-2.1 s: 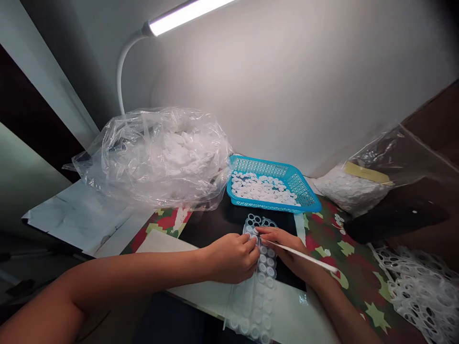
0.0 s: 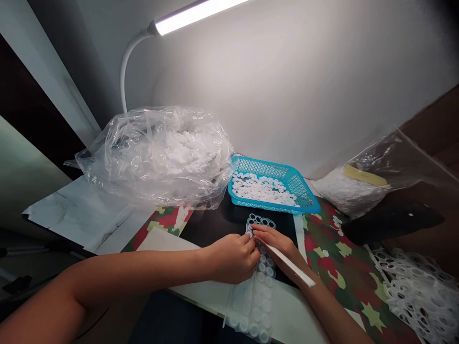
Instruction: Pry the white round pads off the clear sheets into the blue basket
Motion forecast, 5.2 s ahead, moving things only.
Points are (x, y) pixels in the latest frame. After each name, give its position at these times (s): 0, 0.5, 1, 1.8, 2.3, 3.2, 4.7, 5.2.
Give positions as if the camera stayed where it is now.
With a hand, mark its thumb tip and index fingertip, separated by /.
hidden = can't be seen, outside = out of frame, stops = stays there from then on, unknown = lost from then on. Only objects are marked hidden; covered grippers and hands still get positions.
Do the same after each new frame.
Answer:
long white prying stick: (287, 262) (289, 260) (309, 245) (309, 249) (311, 249) (308, 257) (306, 245) (314, 232)
left hand: (256, 266)/(255, 255) (255, 266)/(255, 254) (256, 265)/(254, 255) (262, 274)/(268, 257) stops
right hand: (263, 241)/(251, 236) (262, 239)/(251, 235) (277, 227)/(270, 220) (278, 240)/(269, 238) (278, 244)/(272, 245) (278, 244)/(267, 242) (277, 237)/(268, 233) (279, 227)/(274, 228)

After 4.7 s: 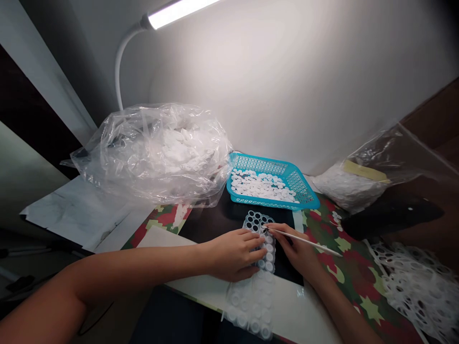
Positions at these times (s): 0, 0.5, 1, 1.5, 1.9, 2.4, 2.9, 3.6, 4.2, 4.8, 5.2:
long white prying stick: (305, 241) (312, 228) (319, 226) (329, 229) (302, 252) (308, 244) (308, 252) (302, 254) (335, 244) (318, 251) (318, 252)
white round pad: (265, 227) (272, 223) (277, 219) (284, 216) hidden hidden hidden hidden hidden hidden hidden
white round pad: hidden hidden hidden hidden hidden hidden (263, 229) (265, 226) (283, 223) hidden hidden
right hand: (276, 233)/(267, 230) (278, 224)/(273, 225) (285, 220)/(282, 221) (294, 217)/(291, 218) (275, 237)/(265, 236) (275, 239)/(269, 240) (275, 239)/(266, 237) (275, 236)/(265, 232) (294, 231)/(287, 225) (283, 241)/(275, 240) (284, 244)/(275, 242)

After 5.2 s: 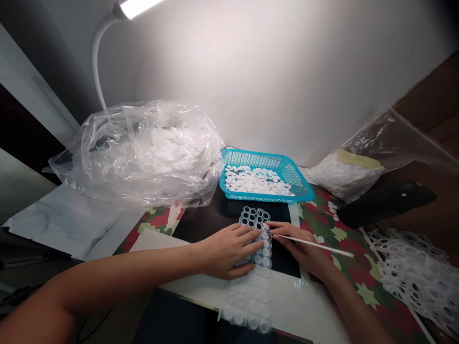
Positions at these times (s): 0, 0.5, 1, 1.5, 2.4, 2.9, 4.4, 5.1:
long white prying stick: (313, 245) (311, 263) (312, 245) (310, 241) (329, 222) (286, 243) (291, 242) (293, 234)
white round pad: (266, 226) (265, 227) (265, 225) (272, 219) (289, 187) hidden hidden hidden
left hand: (256, 269)/(266, 245) (255, 268)/(271, 247) (255, 269)/(270, 248) (255, 269)/(270, 248) (255, 272)/(266, 253) (252, 277)/(260, 259) stops
right hand: (279, 238)/(270, 237) (278, 242)/(265, 234) (279, 234)/(268, 229) (282, 225)/(273, 220) (296, 200)/(291, 193) (256, 237)/(248, 238) (257, 233)/(245, 230) (258, 228)/(250, 224)

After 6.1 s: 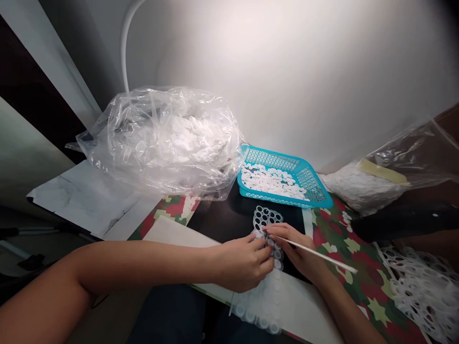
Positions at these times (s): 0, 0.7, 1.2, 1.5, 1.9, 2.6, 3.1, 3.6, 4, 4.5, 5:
long white prying stick: (316, 253) (315, 251) (314, 262) (317, 251) (317, 249) (348, 226) (326, 252) (327, 250) (326, 260) (325, 258) (322, 248)
white round pad: hidden hidden hidden (266, 231) (269, 224) (293, 209) hidden hidden hidden hidden hidden
left hand: (265, 275)/(270, 261) (264, 275)/(272, 261) (265, 275)/(272, 260) (265, 276)/(272, 260) (263, 278)/(273, 262) (264, 278)/(274, 262) (267, 276)/(276, 253) stops
right hand: (278, 238)/(266, 234) (277, 240)/(265, 238) (277, 240)/(264, 235) (278, 236)/(266, 231) (280, 232)/(269, 225) (305, 212)/(301, 212) (286, 243)/(276, 241) (286, 244)/(277, 243) (285, 244)/(274, 242) (288, 240)/(273, 235) (284, 238)/(275, 235)

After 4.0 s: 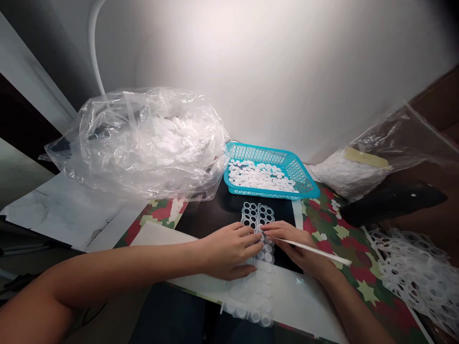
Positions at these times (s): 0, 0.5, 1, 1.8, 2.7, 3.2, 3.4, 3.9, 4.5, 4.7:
long white prying stick: (313, 250) (312, 248) (309, 239) (307, 250) (323, 242) (320, 255) (315, 269) (329, 246) (326, 247) (319, 248)
white round pad: hidden hidden hidden hidden (271, 230) (269, 231) (268, 231) (281, 217) hidden hidden
left hand: (257, 271)/(267, 247) (255, 271)/(266, 247) (255, 271)/(267, 248) (256, 271)/(266, 248) (256, 271)/(268, 248) (256, 273)/(275, 252) (256, 273)/(275, 253) (256, 273)/(275, 253) (258, 274)/(272, 258) (258, 274)/(272, 259)
right hand: (274, 238)/(263, 237) (276, 234)/(262, 230) (273, 233)/(264, 230) (273, 234)/(263, 231) (283, 238)/(274, 236) (281, 241)/(270, 238) (279, 242)/(267, 235) (292, 225)/(282, 218) (284, 242)/(274, 239) (283, 244)/(273, 244)

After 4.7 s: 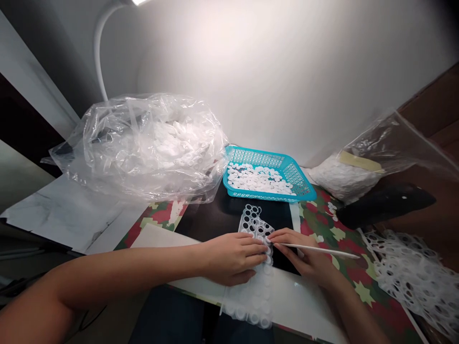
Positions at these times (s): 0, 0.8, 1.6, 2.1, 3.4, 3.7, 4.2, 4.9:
long white prying stick: (316, 249) (311, 278) (325, 234) (332, 227) (310, 257) (310, 256) (296, 287) (337, 247)
white round pad: hidden (266, 243) (275, 224) (279, 222) hidden hidden hidden hidden
white round pad: hidden hidden hidden hidden (260, 239) (260, 238) (260, 236) (283, 217)
left hand: (256, 276)/(270, 261) (256, 276)/(272, 262) (255, 276)/(271, 262) (255, 276)/(271, 262) (257, 277)/(267, 269) stops
right hand: (281, 246)/(272, 246) (276, 252)/(266, 244) (285, 228)/(277, 225) (291, 222)/(285, 220) (274, 249)/(263, 244) (274, 248)/(262, 244) (272, 250)/(256, 240) (294, 227)/(285, 218)

